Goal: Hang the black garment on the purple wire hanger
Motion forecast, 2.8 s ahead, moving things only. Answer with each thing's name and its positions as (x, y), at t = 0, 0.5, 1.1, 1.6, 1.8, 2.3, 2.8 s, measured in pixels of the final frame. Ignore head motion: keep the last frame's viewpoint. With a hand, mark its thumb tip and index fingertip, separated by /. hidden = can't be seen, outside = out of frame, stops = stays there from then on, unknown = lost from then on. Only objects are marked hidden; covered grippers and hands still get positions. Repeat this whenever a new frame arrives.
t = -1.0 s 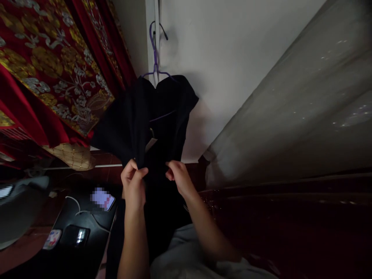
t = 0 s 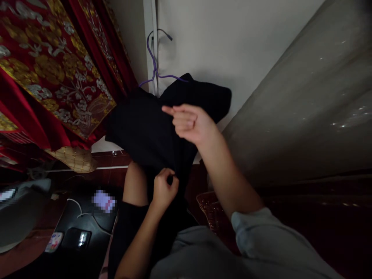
black garment: (163, 147) (170, 150) (168, 149) (161, 140) (167, 140) (173, 141) (170, 160)
left hand: (173, 175)/(175, 176) (157, 108)/(157, 99) (161, 104)/(158, 112) (96, 120)/(102, 131) (127, 144)/(124, 151) (158, 134)/(163, 134) (156, 158)/(160, 157)
right hand: (169, 109)/(164, 109) (164, 93)/(164, 106) (157, 112)/(158, 122) (160, 154)/(160, 165) (169, 158)/(166, 169) (146, 150)/(144, 148) (166, 129)/(163, 130)

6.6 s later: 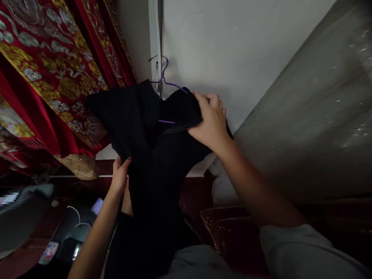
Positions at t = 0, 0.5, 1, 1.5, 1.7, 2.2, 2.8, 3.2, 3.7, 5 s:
black garment: (156, 159) (152, 160) (154, 162) (156, 161) (163, 158) (166, 154) (159, 156) (171, 160) (163, 186) (174, 173)
purple wire hanger: (163, 83) (164, 91) stops
left hand: (132, 158)/(131, 156) (146, 187)/(145, 188) (142, 195)/(148, 188) (150, 188)/(144, 181) (165, 184)/(166, 184) (176, 183)/(182, 184) (153, 103)/(154, 106) (123, 143)/(126, 145) (138, 148)/(141, 153) (148, 189)/(145, 199)
right hand: (187, 121)/(193, 95) (159, 171)/(161, 171) (161, 168)/(162, 172) (168, 178)/(170, 186) (164, 183)/(165, 190) (166, 110)/(167, 122) (164, 134)/(169, 142) (179, 173)/(185, 185) (182, 175)/(187, 187) (203, 122)/(212, 115)

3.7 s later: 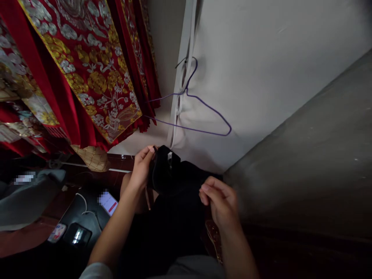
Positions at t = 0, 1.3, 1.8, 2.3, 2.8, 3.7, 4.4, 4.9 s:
black garment: (177, 190) (192, 178) (257, 219) (236, 205) (181, 187) (176, 179) (187, 168) (187, 157)
left hand: (155, 148)/(157, 153) (161, 190)/(156, 200) (198, 193)/(209, 182) (182, 175)/(181, 181) (142, 154)/(144, 159) (144, 123)/(150, 122) (152, 104)/(161, 103) (146, 111)/(146, 110)
right hand: (199, 181)/(203, 195) (234, 128)/(245, 122) unknown

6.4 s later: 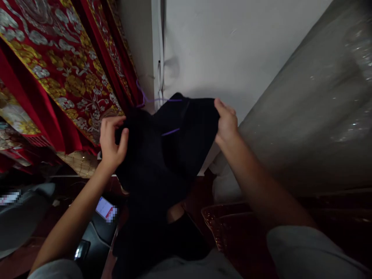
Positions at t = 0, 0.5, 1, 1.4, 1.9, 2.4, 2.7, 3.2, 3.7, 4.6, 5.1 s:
black garment: (160, 163) (171, 156) (171, 156) (161, 156) (158, 160) (160, 161) (164, 161) (159, 159) (156, 160) (163, 157) (163, 155)
purple wire hanger: (145, 102) (169, 85) (163, 94) stops
left hand: (128, 130)/(126, 120) (175, 159)/(178, 141) (176, 170)/(172, 171) (168, 176)/(147, 164) (166, 181)/(147, 168) (167, 180)/(168, 182) (170, 180)/(171, 181) (164, 179)/(165, 185) (168, 181)/(170, 186) (182, 184)/(182, 189) (166, 109)/(169, 108)
right hand: (216, 96)/(209, 105) (245, 98)/(232, 108) (225, 110)/(233, 103) (168, 173)/(168, 170) (168, 176)/(169, 177) (168, 178)/(170, 175) (172, 177)/(172, 177) (169, 174)/(167, 176) (171, 169)/(172, 168) (174, 92)/(175, 98) (172, 101)/(172, 112)

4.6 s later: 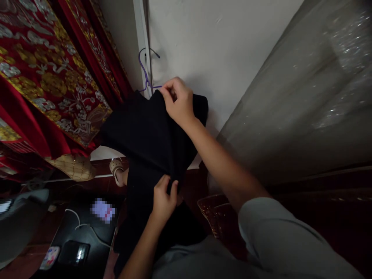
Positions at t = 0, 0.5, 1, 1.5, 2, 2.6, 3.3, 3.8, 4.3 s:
black garment: (154, 155) (154, 154) (150, 163) (152, 178) (155, 174) (149, 171) (151, 149) (169, 148) (161, 145)
left hand: (175, 180)/(176, 186) (154, 107)/(157, 105) (94, 113)/(99, 116) (130, 141)/(131, 141) (155, 158)/(153, 161) (118, 151)/(114, 159) (119, 109)/(128, 106) (124, 109)/(127, 108) (125, 111)/(127, 109)
right hand: (161, 88)/(163, 95) (159, 98)/(160, 109) (159, 129)/(161, 133) (151, 156)/(151, 144) (166, 123)/(158, 123) (167, 122)/(167, 122) (189, 102)/(191, 91) unknown

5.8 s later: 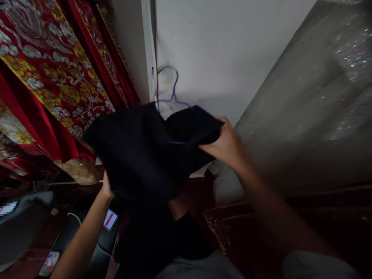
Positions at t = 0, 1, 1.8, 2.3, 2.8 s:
black garment: (150, 159) (149, 166) (155, 164) (152, 166) (158, 159)
purple wire hanger: (174, 100) (161, 98) stops
left hand: (114, 157)/(127, 156) (132, 180)/(125, 178) (168, 184)/(166, 180) (170, 186)/(171, 194) (167, 162)/(159, 153)
right hand: (196, 140)/(206, 118) (158, 166)/(163, 168) (173, 176)/(176, 182) (166, 124)/(169, 128) (165, 146)/(169, 149)

